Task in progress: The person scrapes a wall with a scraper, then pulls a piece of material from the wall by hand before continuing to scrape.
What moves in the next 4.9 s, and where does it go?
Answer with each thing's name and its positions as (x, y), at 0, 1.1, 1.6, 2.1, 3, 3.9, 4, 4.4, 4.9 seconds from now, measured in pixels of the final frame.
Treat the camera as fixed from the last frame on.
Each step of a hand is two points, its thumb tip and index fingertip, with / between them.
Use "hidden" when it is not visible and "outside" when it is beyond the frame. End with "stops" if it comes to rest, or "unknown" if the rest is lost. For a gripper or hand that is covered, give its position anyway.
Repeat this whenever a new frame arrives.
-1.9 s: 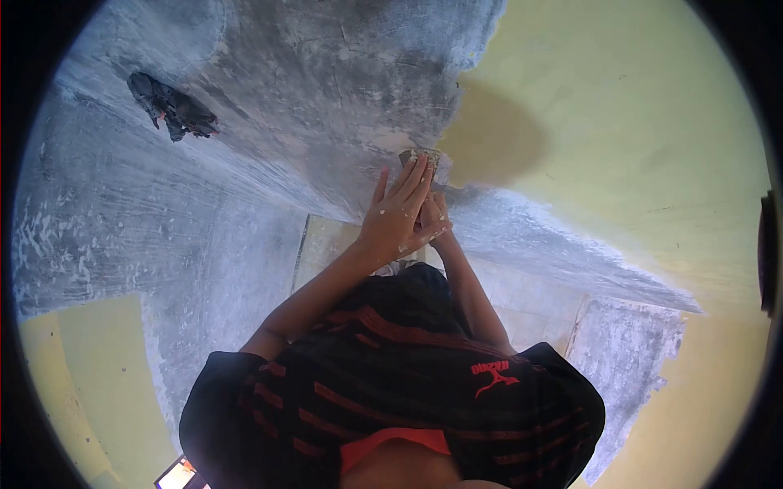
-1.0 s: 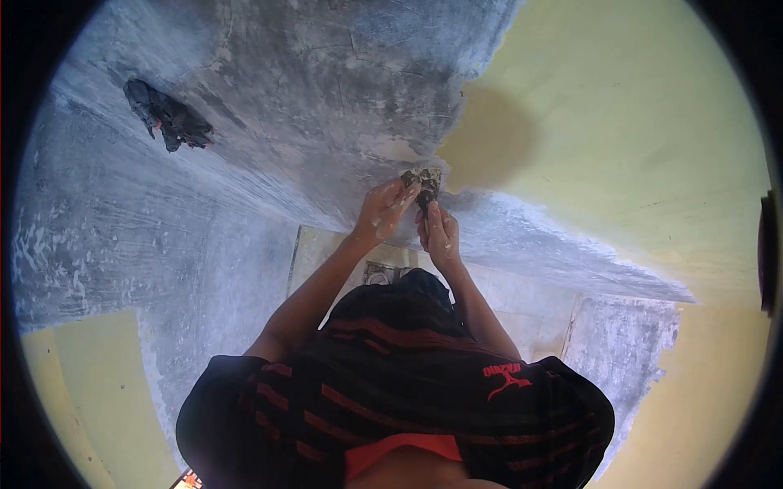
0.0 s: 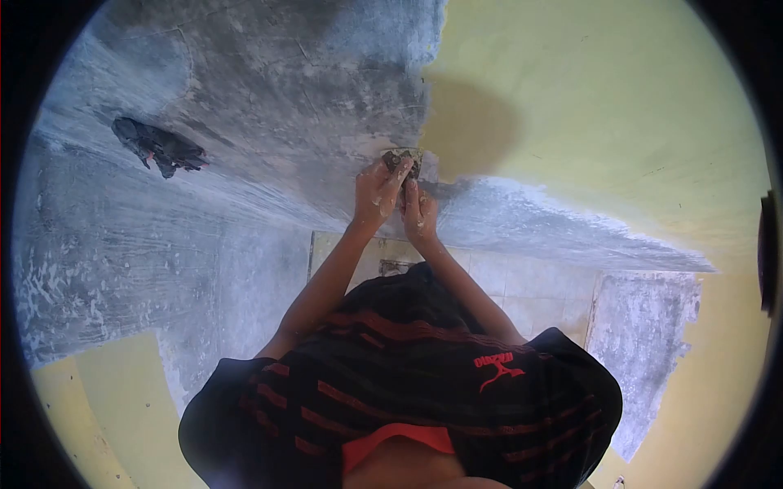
metal paint scraper: (410, 171) (410, 170) (414, 163) (407, 175) (395, 195) (381, 216) (385, 219) (391, 210) (399, 229)
gray rag with orange trim: (159, 145) (159, 145) (159, 145) (159, 145) (51, 181) (367, 199) (372, 196) (329, 199) (383, 199)
left hand: (404, 165)/(405, 164) (407, 161)/(403, 169) (414, 155)/(408, 157) (334, 192)/(337, 179) (38, 214)/(33, 194) (359, 200)/(366, 189) (361, 193)/(364, 182) (312, 199)/(323, 187) (372, 199)/(365, 185)
right hand: (411, 181)/(402, 202) (408, 182)/(397, 196) (411, 177)/(400, 191) (413, 187)/(403, 207) (404, 209)/(401, 230) (382, 220)/(377, 221) (388, 215)/(383, 222) (408, 220)/(406, 230) (394, 234)/(397, 234)

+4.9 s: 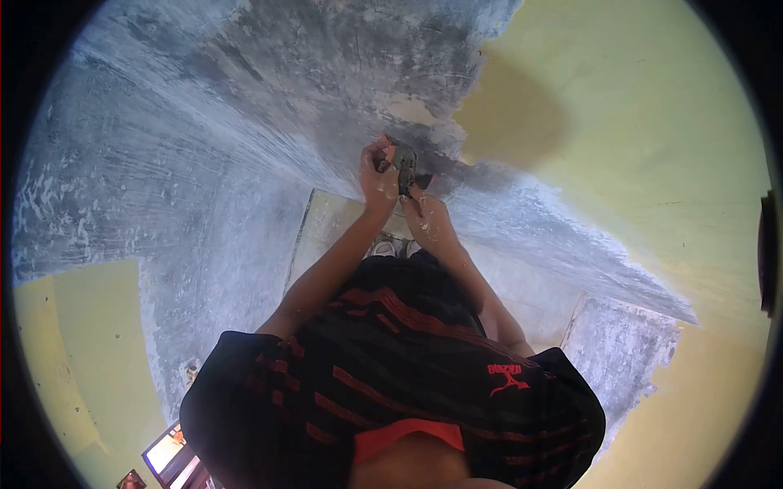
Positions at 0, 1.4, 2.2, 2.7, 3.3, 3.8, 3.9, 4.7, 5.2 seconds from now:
metal paint scraper: (412, 196) (427, 170) (476, 197) (484, 214) (477, 219) (476, 219) (474, 218) (477, 226) (499, 192)
gray rag with orange trim: (401, 164) (420, 144) (466, 154) (499, 111) (477, 159) (564, 88) (608, 63) (565, 99) hidden
left hand: (390, 161)/(386, 146) (416, 143)/(410, 137) (447, 143)/(459, 151) (464, 100)/(474, 96) (456, 151)/(459, 142) (523, 58)/(536, 53) (557, 22)/(581, 19) (518, 69)/(540, 56) unknown
right hand: (407, 199)/(409, 200) (424, 193)/(429, 173) (470, 215)/(467, 208) (480, 231)/(479, 224) (475, 237)/(476, 229) (475, 235)/(475, 230) (473, 234)/(474, 227) (475, 240)/(477, 234) (499, 219)/(494, 209)

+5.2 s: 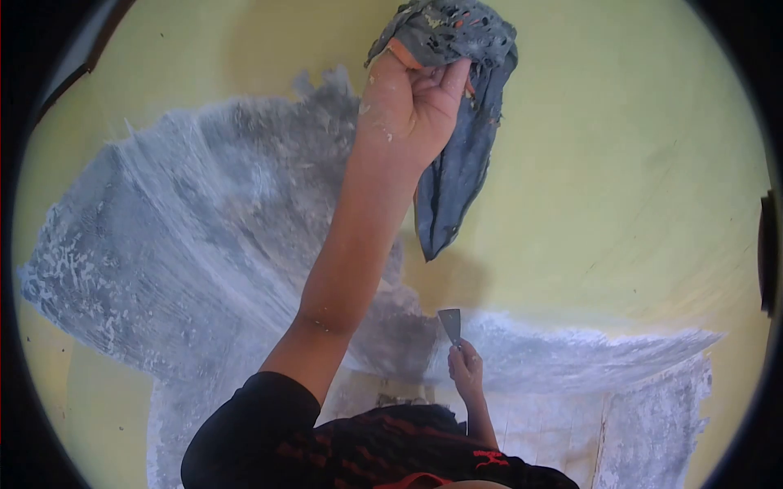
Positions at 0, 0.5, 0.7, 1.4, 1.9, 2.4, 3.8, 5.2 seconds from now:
metal paint scraper: (451, 329) (467, 238) (456, 225) (462, 285) (457, 310) (458, 280) (285, 265) (292, 263)
gray rag with orange trim: (459, 55) (427, 202) (430, 166) (434, 275) (422, 290) (435, 255) (184, 202) (207, 224)
left hand: (412, 43)/(430, 25) (399, 199)/(409, 174) (393, 172)/(405, 149) (406, 272)/(419, 257) (399, 285)/(414, 274) (407, 250)/(424, 236) (181, 205)/(176, 196) (279, 282)/(260, 266)
right hand: (455, 349)/(452, 343) (464, 265)/(455, 258) (452, 251)/(444, 254) (456, 303)/(450, 308) (456, 327)/(450, 334) (455, 295)/(451, 306) (300, 283)/(305, 295) (304, 276)/(303, 285)

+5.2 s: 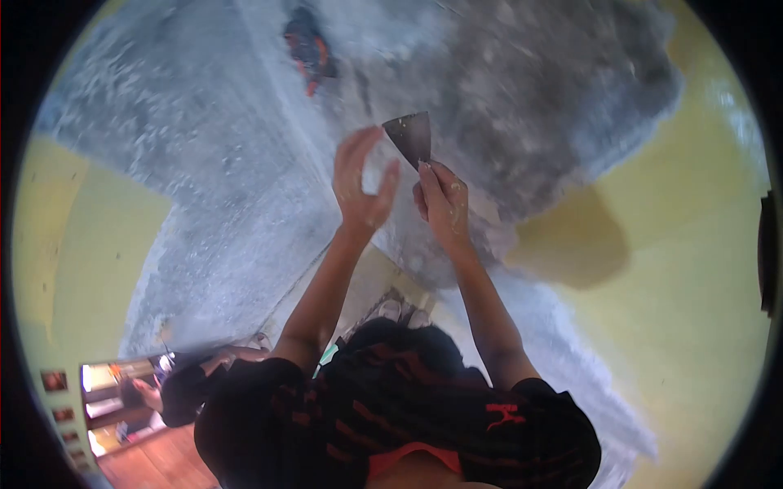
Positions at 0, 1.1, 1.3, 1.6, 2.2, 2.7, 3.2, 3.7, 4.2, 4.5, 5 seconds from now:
metal paint scraper: (414, 143) (494, 246) (505, 235) (491, 244) (500, 239) (494, 243) (495, 244) (508, 235) (497, 244) stops
left hand: (391, 161)/(375, 131) (496, 231)/(478, 241) (506, 220)/(499, 230) (492, 229)/(478, 237) (502, 227)/(490, 241) (497, 230)/(481, 242) (500, 229)/(483, 243) (511, 221)/(498, 236) (499, 228)/(484, 241) (505, 230)/(498, 244) (505, 229)/(494, 242)
right hand: (423, 168)/(414, 175) (488, 256)/(470, 269) (498, 246)/(480, 261) (485, 253)/(470, 262) (491, 249)/(472, 261) (485, 252)/(464, 265) (489, 253)/(470, 268) (502, 246)/(484, 261) (490, 255)/(467, 267) stops

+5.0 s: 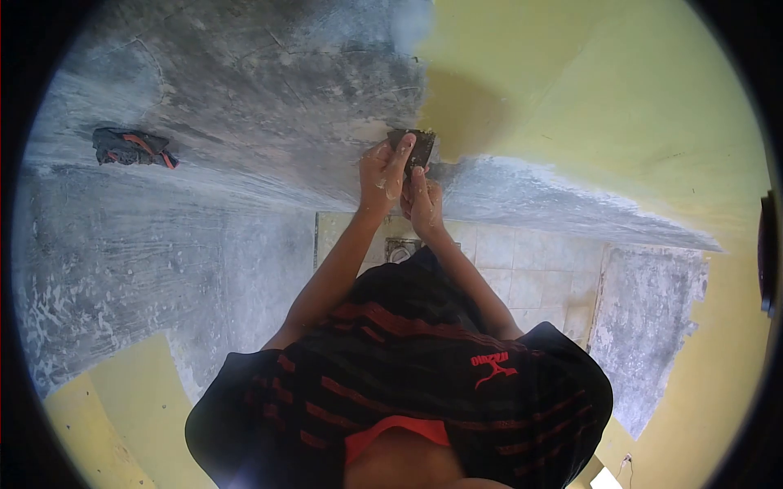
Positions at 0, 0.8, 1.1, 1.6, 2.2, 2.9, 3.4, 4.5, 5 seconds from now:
right hand: (419, 168)/(412, 200) (420, 167)/(414, 198) (421, 168)/(416, 199) (423, 154)/(417, 185) (418, 167)/(417, 197) (419, 165)/(413, 194) (416, 165)/(408, 194) (421, 157)/(416, 192) (419, 164)/(416, 197)

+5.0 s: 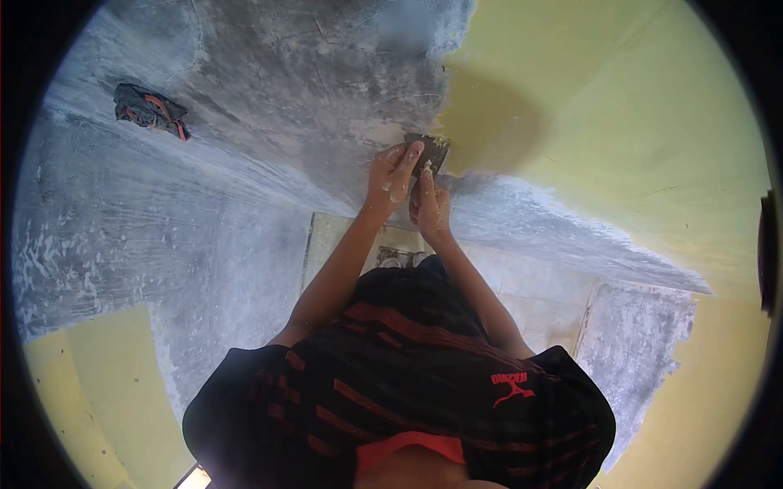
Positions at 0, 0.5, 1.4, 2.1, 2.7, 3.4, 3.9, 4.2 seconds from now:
metal paint scraper: (429, 158) (426, 145) (417, 157) (421, 153) (422, 155) (424, 152) (425, 146) (425, 136)
left hand: (417, 145)/(410, 164) (411, 132)/(405, 152) (404, 140)/(407, 157) (406, 137)/(405, 156) (410, 139)/(411, 157) (411, 135)/(406, 158) (410, 126)/(412, 146) (406, 119)/(406, 143)
right hand: (426, 171)/(419, 202) (422, 159)/(413, 192) (414, 169)/(409, 201) (414, 165)/(407, 196) (419, 167)/(413, 201) (419, 165)/(415, 200) (420, 158)/(414, 191) (419, 152)/(415, 188)

